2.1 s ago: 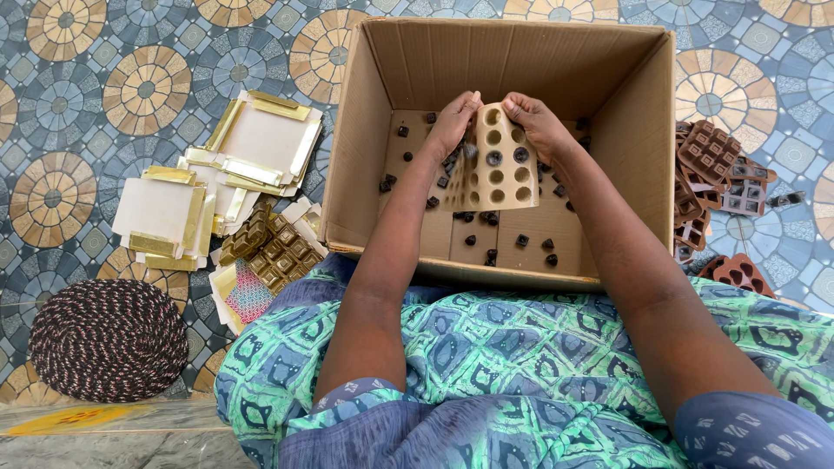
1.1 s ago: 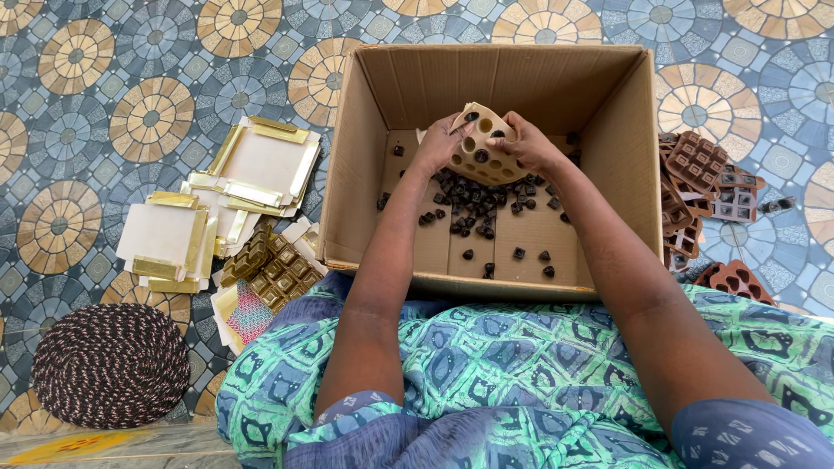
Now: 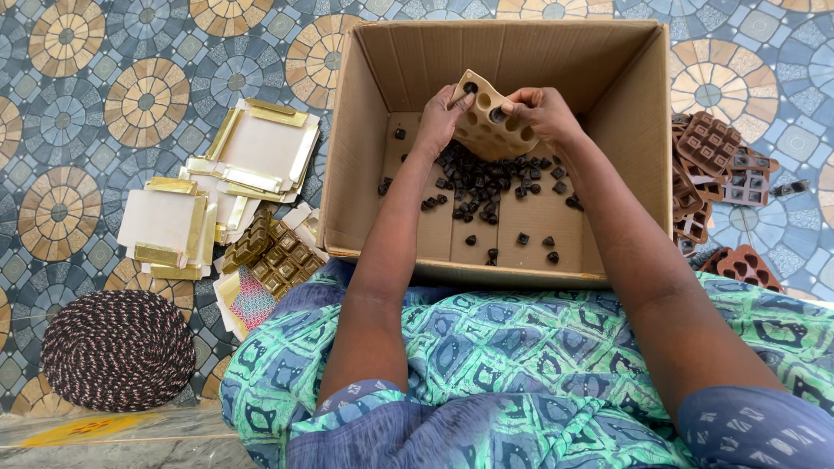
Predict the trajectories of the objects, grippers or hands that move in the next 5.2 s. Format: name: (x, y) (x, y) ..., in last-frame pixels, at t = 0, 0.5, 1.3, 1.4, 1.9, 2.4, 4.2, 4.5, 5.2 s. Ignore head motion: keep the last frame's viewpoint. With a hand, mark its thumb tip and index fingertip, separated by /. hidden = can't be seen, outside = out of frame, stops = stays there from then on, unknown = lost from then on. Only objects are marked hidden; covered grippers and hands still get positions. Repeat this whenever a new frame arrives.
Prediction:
beige silicone mold with round cavities: (489, 124) (458, 143) (480, 140) (484, 134) (481, 140) (477, 154) hidden hidden hidden
left hand: (473, 97)/(474, 93) (461, 106)/(455, 101) (476, 98)/(466, 96) (480, 101)/(469, 96) (483, 92)/(489, 95) (485, 102)/(488, 106) (514, 127)/(495, 78) (522, 141)/(498, 97) (477, 203)/(468, 188)
right hand: (501, 107)/(501, 115) (499, 107)/(496, 110) (502, 102)/(503, 101) stops

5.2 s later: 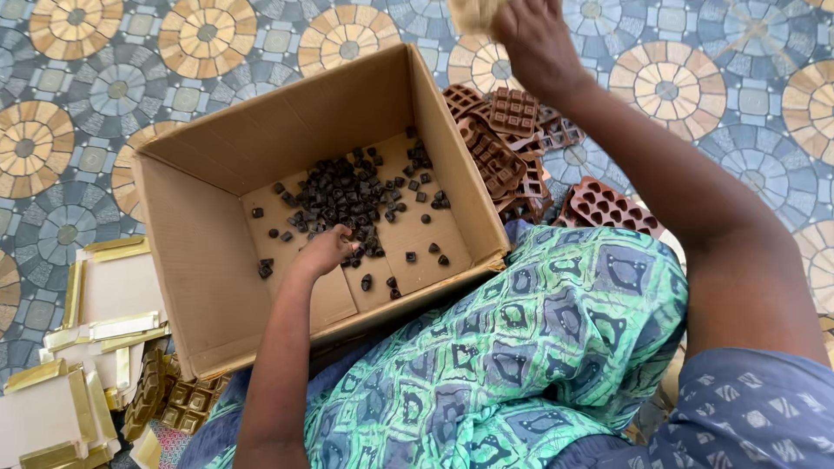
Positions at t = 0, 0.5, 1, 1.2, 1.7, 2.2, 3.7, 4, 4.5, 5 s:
brown silicone mold with square cavities: (556, 132) (556, 132) (545, 115) (559, 114) (568, 135) (632, 84) (338, 198) (345, 205) (351, 210) (348, 191)
left hand: (359, 246)/(347, 233) (349, 242)/(339, 235) (320, 251)/(308, 247) (318, 243)/(312, 236) (325, 242)/(313, 236) (322, 237)/(312, 236) (321, 172)/(316, 168) (328, 189)/(324, 186) (333, 194)/(332, 197) (346, 184)/(334, 171)

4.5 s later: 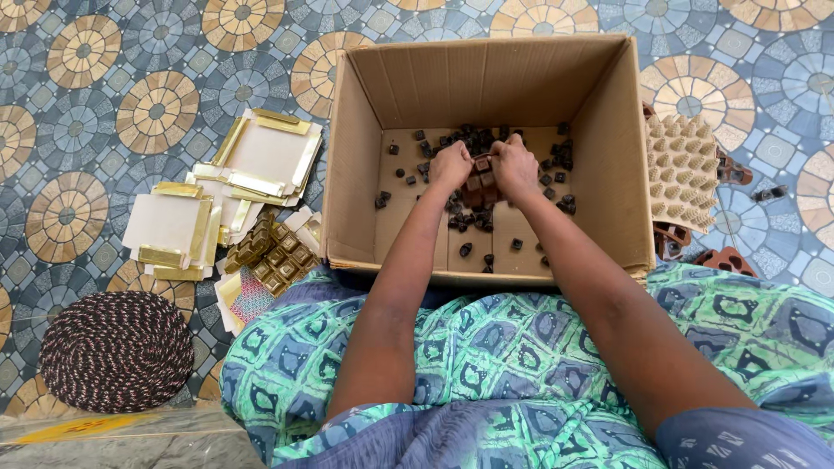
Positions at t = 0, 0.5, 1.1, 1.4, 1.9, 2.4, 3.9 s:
brown silicone mold with square cavities: (481, 182) (493, 164) (497, 158) (494, 147) (483, 142) (494, 133) (494, 129)
left hand: (464, 159)/(462, 162) (488, 156)/(483, 138) (486, 139)/(480, 126) (482, 132)/(481, 122) (462, 117)/(458, 103) (488, 120)/(477, 103) (486, 124)/(479, 110)
right hand: (495, 158)/(493, 157) (500, 140)/(504, 139) (504, 129)/(513, 118) (512, 126)/(515, 123) (496, 117)/(502, 114) (517, 105)/(521, 106) (513, 115)/(518, 117)

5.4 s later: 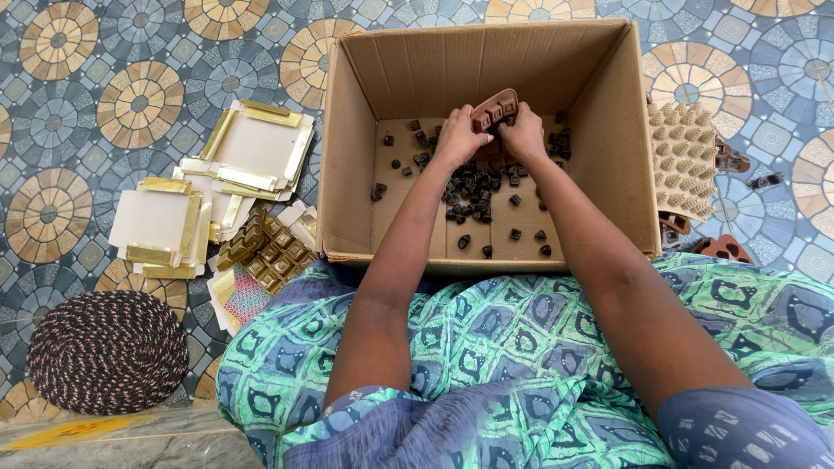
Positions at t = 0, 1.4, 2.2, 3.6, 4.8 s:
brown silicone mold with square cavities: (494, 126) (471, 109) (483, 103) (471, 101) (474, 113)
left hand: (491, 136)/(474, 117) (450, 119)/(446, 102) (479, 125)/(473, 101) (474, 111)/(454, 82) (449, 106)/(448, 92)
right hand: (502, 123)/(511, 112) (498, 120)/(496, 103) (507, 109)/(510, 92) (497, 110)/(499, 113) (477, 113)/(478, 105)

